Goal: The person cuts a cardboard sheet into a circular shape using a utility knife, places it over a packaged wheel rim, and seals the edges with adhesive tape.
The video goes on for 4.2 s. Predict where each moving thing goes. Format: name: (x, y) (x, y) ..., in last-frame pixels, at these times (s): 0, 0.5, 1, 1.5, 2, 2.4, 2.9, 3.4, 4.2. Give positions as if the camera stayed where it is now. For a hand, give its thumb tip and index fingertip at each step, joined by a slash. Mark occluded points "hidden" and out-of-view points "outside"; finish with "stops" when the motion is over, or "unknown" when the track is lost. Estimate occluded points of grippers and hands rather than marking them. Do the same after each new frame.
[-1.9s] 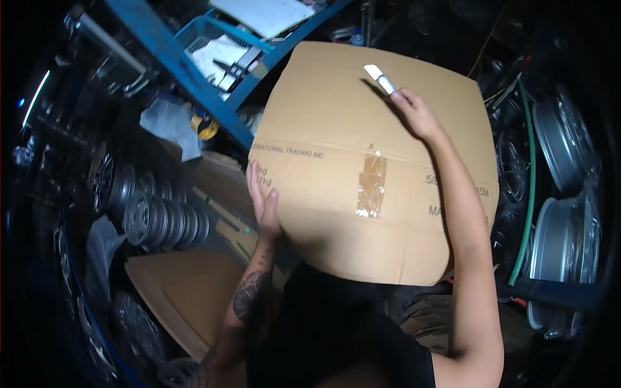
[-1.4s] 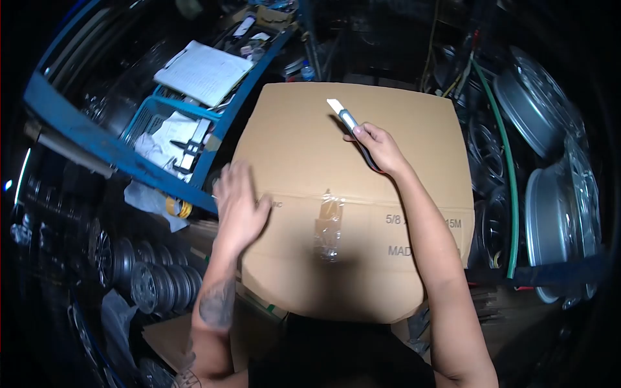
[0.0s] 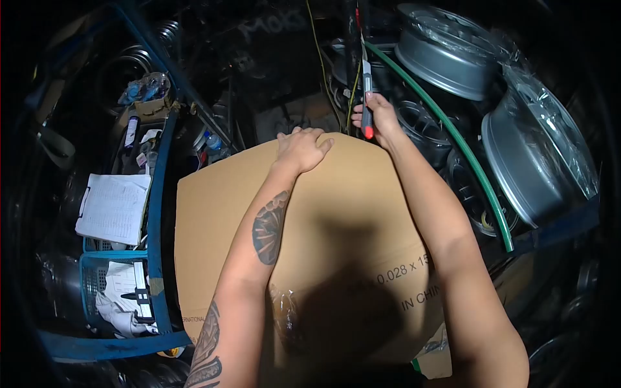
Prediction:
brown printed cardboard sheet: (310, 257) (311, 252) (313, 250) (317, 254) (313, 243) (315, 247) (306, 249) (310, 248) (298, 259)
utility knife with red end: (368, 95) (328, 118) (366, 125) (464, 161) (403, 150) (395, 175) (367, 155) (418, 158) (360, 144)
left hand: (333, 143)/(319, 132) (331, 143)/(286, 106) (334, 144)/(318, 117) (339, 134)/(328, 134) (336, 130)/(326, 120) (335, 128)/(328, 122) (329, 123)/(324, 121) (338, 131)/(339, 122) (343, 135)/(331, 131)
right hand: (368, 91)/(361, 100) (334, 118)/(335, 112) (370, 126)/(372, 122) (464, 165)/(463, 172) (394, 131)/(399, 141) (385, 159)/(391, 166) (359, 147)/(367, 150) (417, 140)/(417, 150) (352, 126)/(361, 131)

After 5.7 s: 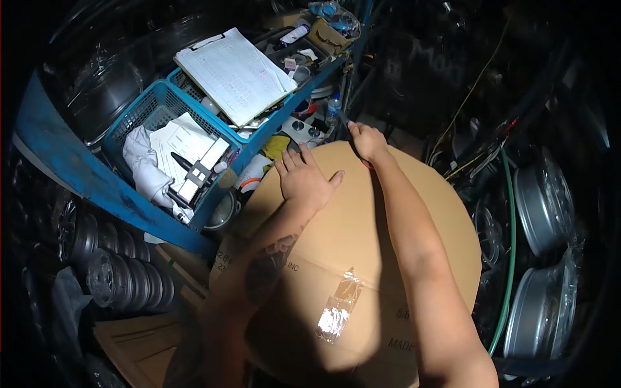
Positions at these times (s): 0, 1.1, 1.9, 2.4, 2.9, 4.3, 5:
brown printed cardboard sheet: (349, 262) (354, 254) (355, 249) (353, 255) (352, 254) (356, 257) (352, 262)
utility knife with red end: (354, 139) (323, 124) (384, 142) (357, 149) (333, 145) (357, 191) (182, 187)
left hand: (339, 174)/(301, 147) (310, 163)/(299, 132) (310, 146)/(304, 140) (306, 149)/(302, 139) (305, 147)/(299, 140) (305, 151)/(302, 145) (142, 225)/(135, 217)
right hand: (351, 122)/(353, 128) (327, 137)/(317, 134) (379, 131)/(381, 147) (351, 148)/(360, 146) (332, 142)/(340, 145) (362, 209)/(359, 180) (186, 187)/(184, 174)

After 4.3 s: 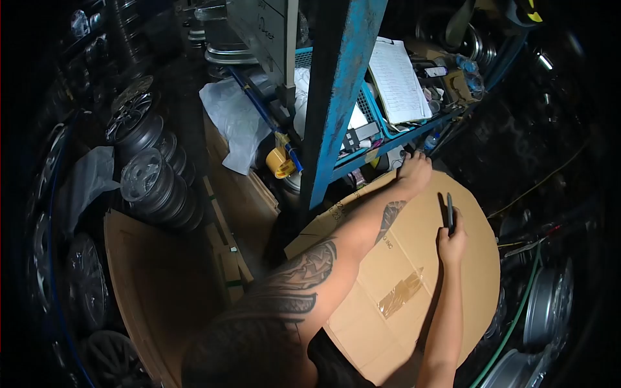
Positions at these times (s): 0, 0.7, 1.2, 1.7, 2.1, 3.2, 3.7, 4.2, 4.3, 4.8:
brown printed cardboard sheet: (400, 272) (397, 274) (397, 274) (397, 274) (397, 274) (409, 286) (423, 297) (429, 314) (430, 318) (432, 325)
utility knife with red end: (450, 215) (354, 142) hidden hidden hidden hidden hidden hidden hidden hidden
thin roll of tan packing tape: (280, 163) (280, 163) (270, 178) (462, 282) (511, 273) (485, 306) (477, 297) (446, 331) (442, 341) (398, 372)
left hand: (423, 169)/(421, 163) (269, 149)/(259, 139) (277, 169)/(282, 168) (491, 259)/(486, 260) (513, 219)/(505, 215) (497, 258)/(489, 232) (487, 313)/(498, 299) (473, 347)/(480, 343) (477, 347)/(480, 343) (471, 353)/(476, 354)
right hand: (448, 230)/(455, 209) (360, 145)/(359, 134) (375, 235)/(378, 203) (462, 307)/(494, 290) (517, 277)/(516, 273) (502, 310)/(500, 296) (491, 314)/(493, 304) (471, 351)/(478, 338) (466, 366)/(473, 354) outside/(443, 381)

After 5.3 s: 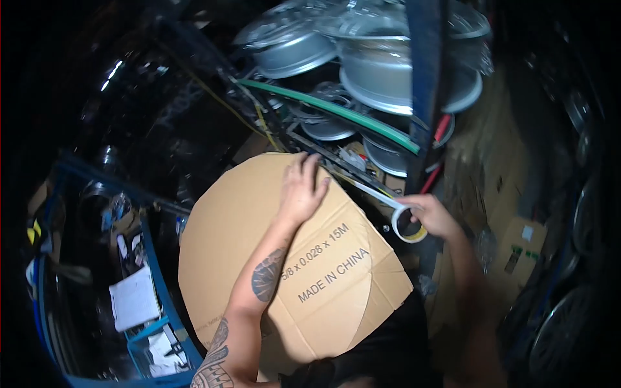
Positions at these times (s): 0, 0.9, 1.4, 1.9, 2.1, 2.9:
brown printed cardboard sheet: (289, 262) (293, 260) (297, 257) (301, 268) (300, 268) (190, 263)
thin roll of tan packing tape: (409, 224) (436, 262) stops
left hand: (327, 180)/(317, 156) (335, 192)/(331, 173) (331, 189)/(329, 173) (346, 209)/(345, 194) (357, 275)/(357, 236) (445, 190)/(418, 176)
right hand: (413, 212)/(394, 201) (457, 314)/(458, 310) (413, 244)/(409, 238) (436, 301)/(436, 300) (449, 319)/(449, 317) (464, 255)/(461, 255)

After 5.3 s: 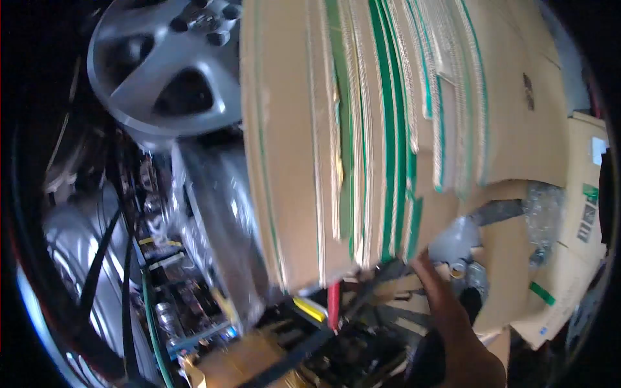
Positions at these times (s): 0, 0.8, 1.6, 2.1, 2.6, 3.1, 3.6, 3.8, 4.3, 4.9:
long strip of tan tape: (193, 368) (193, 368) (193, 368) (193, 368) (193, 368) (193, 368) (193, 368) (193, 368) (193, 368) (212, 380)
left hand: outside/(192, 385) outside outside outside outside outside outside outside outside outside
right hand: (403, 254)/(408, 244) outside outside outside outside outside outside outside outside outside

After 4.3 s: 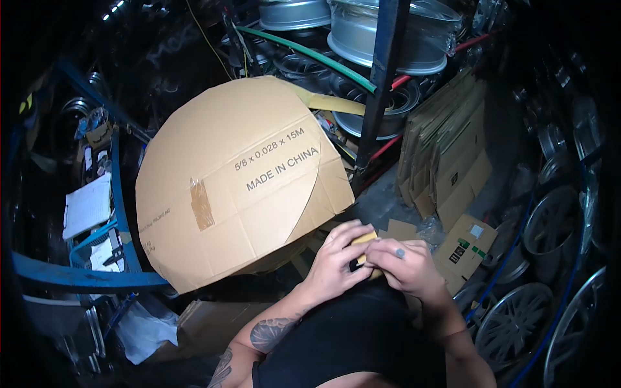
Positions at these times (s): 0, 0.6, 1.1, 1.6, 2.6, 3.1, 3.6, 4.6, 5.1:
brown printed cardboard sheet: (238, 184) (238, 184) (237, 163) (243, 158) (267, 149) (293, 134) (265, 157) (261, 152) (264, 147)
thick roll of tan packing tape: (367, 252) (374, 159) (374, 153) (371, 175) (367, 202) (375, 184) (363, 136) (334, 93) (337, 123)
long strip of tan tape: (328, 102) (343, 74) (342, 90) (369, 75) (344, 143) (330, 111) (341, 158) (328, 123) (332, 114)
left hand: (369, 264)/(372, 241) (346, 157)/(344, 160) (355, 148)/(354, 149) (362, 166)/(357, 166) (354, 197)/(350, 196) (361, 132)/(358, 142) (357, 109)/(355, 118) (331, 78)/(326, 81) (334, 97)/(325, 101)
right hand: (374, 263)/(372, 260) (340, 97)/(334, 89) (351, 110)/(347, 117) (372, 87)/(371, 91) (335, 155)/(339, 162) (328, 165)/(338, 151) (335, 162)/(340, 163) (322, 123)/(327, 127) (322, 133)/(326, 134)

